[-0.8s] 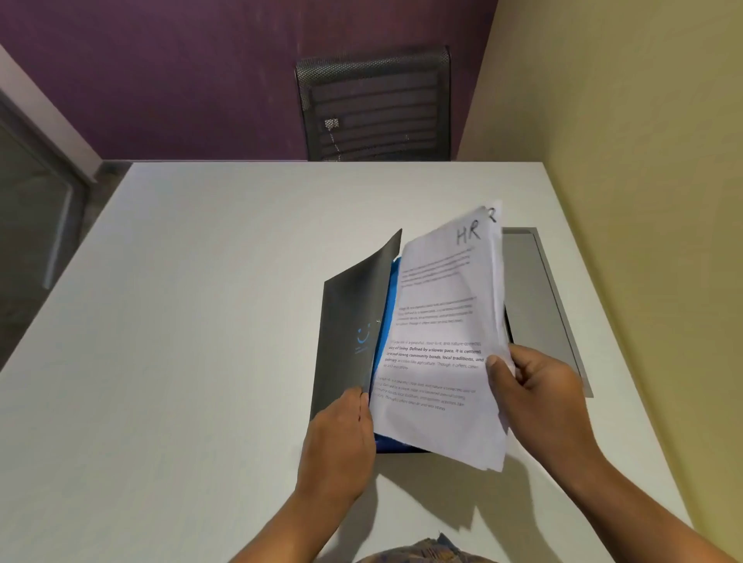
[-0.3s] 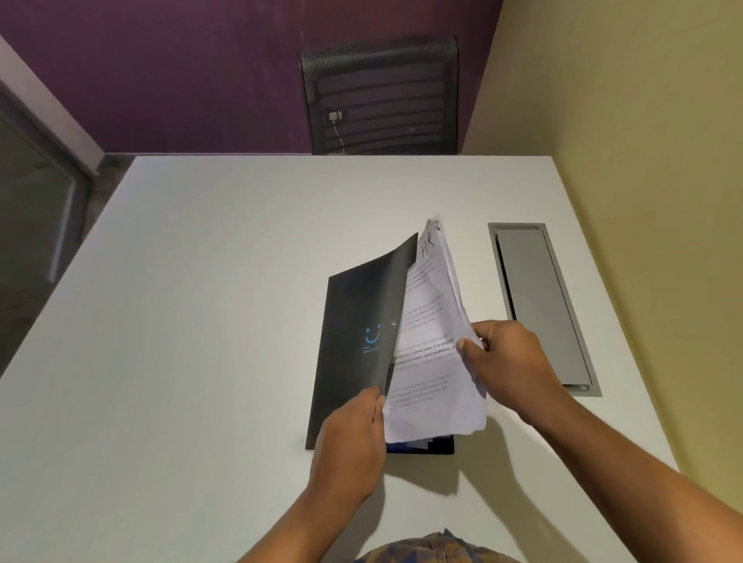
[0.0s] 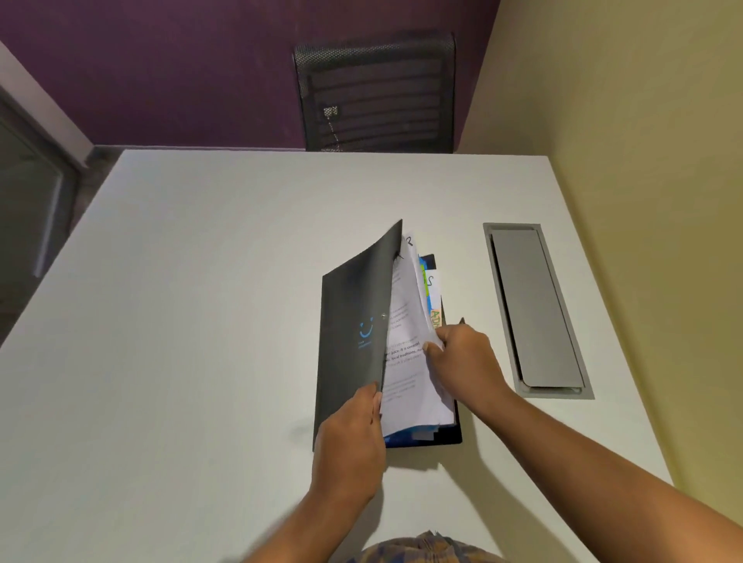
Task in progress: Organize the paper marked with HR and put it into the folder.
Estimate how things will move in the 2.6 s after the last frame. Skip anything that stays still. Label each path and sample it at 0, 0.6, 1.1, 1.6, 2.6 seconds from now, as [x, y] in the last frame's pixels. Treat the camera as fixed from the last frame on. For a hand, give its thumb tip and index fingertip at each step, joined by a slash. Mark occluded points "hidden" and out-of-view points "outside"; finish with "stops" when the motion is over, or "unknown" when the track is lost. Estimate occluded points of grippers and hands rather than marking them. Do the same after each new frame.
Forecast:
white papers marked HR: [409, 342] [406, 322] [426, 401] hidden hidden
black folder with smiley logo: [362, 339] [369, 322] [386, 337] stops
left hand: [388, 395]/[394, 396] [388, 377]/[391, 360] [413, 385]/[410, 362] [402, 381]/[376, 332] [396, 392]/[367, 336]
right hand: [429, 339]/[427, 340] [423, 314]/[431, 331] [425, 352]/[424, 354] [491, 350]/[480, 346] [429, 332]/[454, 329]

